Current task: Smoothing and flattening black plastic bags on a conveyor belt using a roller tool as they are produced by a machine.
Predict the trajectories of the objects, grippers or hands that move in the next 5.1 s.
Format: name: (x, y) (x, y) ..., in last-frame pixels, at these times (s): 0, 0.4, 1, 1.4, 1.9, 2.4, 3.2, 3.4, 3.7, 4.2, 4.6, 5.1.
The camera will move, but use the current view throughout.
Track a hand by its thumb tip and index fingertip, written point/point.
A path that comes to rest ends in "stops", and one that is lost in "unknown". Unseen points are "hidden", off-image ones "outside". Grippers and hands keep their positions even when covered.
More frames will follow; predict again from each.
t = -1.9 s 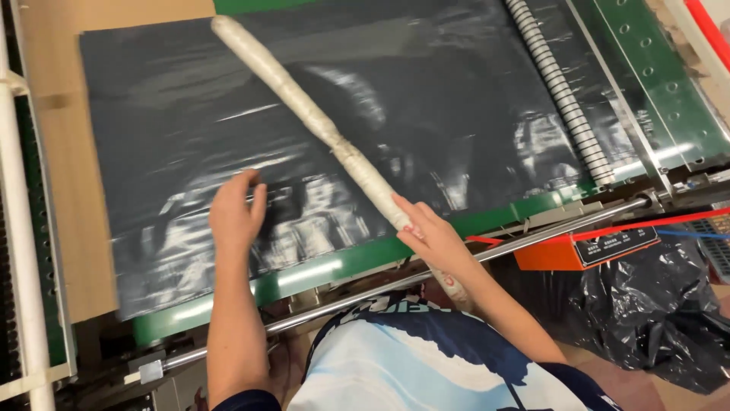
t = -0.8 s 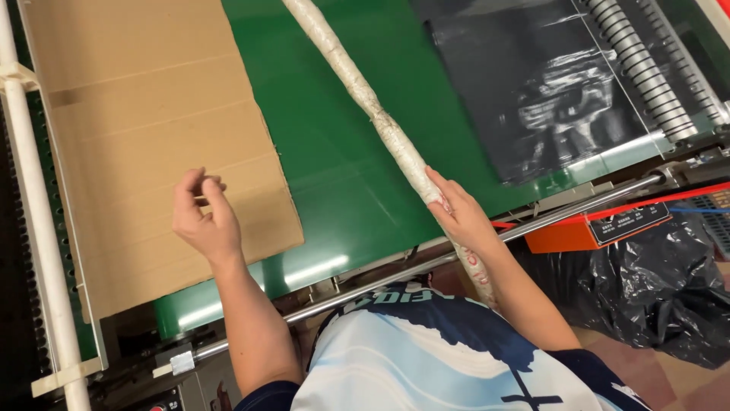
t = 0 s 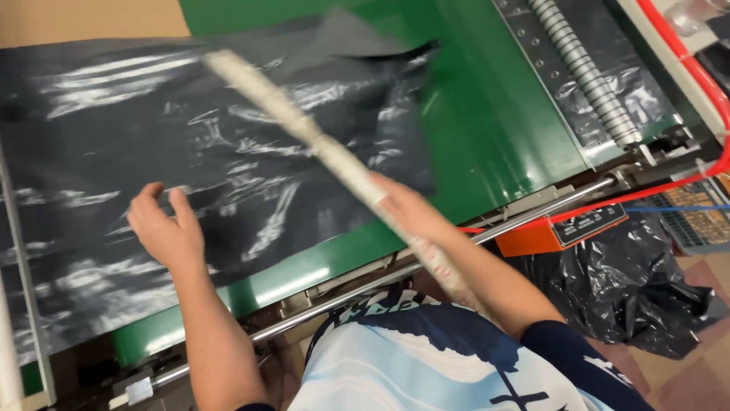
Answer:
white wrapped roller stick: (333, 155) (517, 133) (490, 142) (364, 128) (186, 242) (251, 187) (503, 127) (480, 121) (229, 169) (361, 144) (545, 141) (571, 142)
left hand: (172, 193)/(160, 187) (280, 200)/(262, 181) (288, 203)/(275, 191) (177, 180)/(163, 165) (63, 224)/(15, 212) (116, 190)/(95, 178) (248, 187)/(221, 167) (224, 178)/(199, 158) (100, 182)/(76, 170) (169, 173)/(151, 165) (317, 168)/(301, 145) (447, 168)/(451, 160)
right hand: (385, 199)/(374, 175) (520, 151)/(525, 127) (490, 145)/(495, 122) (420, 195)/(409, 165) (316, 277)/(290, 255) (331, 227)/(314, 206) (506, 134)/(512, 114) (483, 133)/(486, 107) (338, 219)/(316, 198) (407, 186)/(396, 161) (545, 164)/(549, 127) (572, 173)/(575, 137)

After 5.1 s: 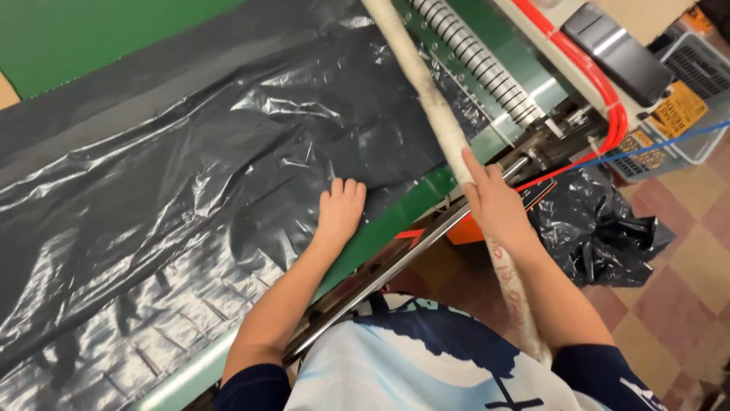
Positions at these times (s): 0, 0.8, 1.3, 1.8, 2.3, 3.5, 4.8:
white wrapped roller stick: (459, 154) (260, 226) (425, 164) (318, 180) (142, 336) (294, 282) (292, 278)
left hand: (356, 195)/(357, 187) (1, 364)/(17, 343) (202, 225)/(170, 207) (72, 282)/(23, 265) outside (175, 253)/(176, 259) unknown
right hand: (467, 187)/(462, 148) (317, 258)/(293, 229) (431, 180)/(426, 150) (340, 204)/(322, 172) (267, 336)/(235, 318) (552, 192)/(545, 193) (406, 222)/(383, 206)

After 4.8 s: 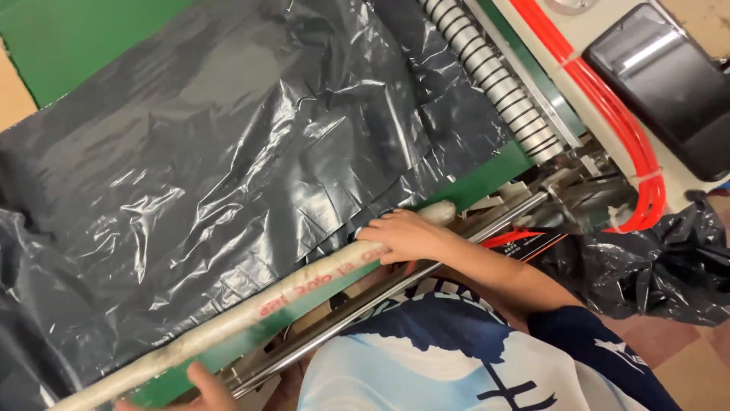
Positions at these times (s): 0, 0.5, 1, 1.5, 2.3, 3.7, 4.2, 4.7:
white wrapped roller stick: (257, 311) (362, 295) stops
black plastic bag: (205, 194) (213, 181) (185, 175) (161, 176) (156, 195) (233, 163) stops
right hand: (384, 262)/(361, 241) (417, 134)/(443, 106) (340, 61)/(328, 53) (333, 101)/(351, 101) (362, 48)/(352, 51) (408, 112)/(402, 113) (456, 131)/(464, 95) (475, 121)/(479, 111)

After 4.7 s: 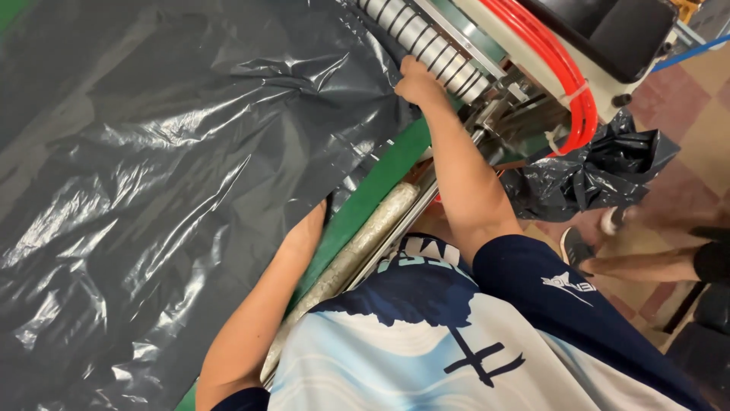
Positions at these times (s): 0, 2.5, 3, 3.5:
black plastic bag: (148, 205) (78, 181) (79, 234) (80, 279)
left hand: (316, 211)/(319, 186) outside unknown

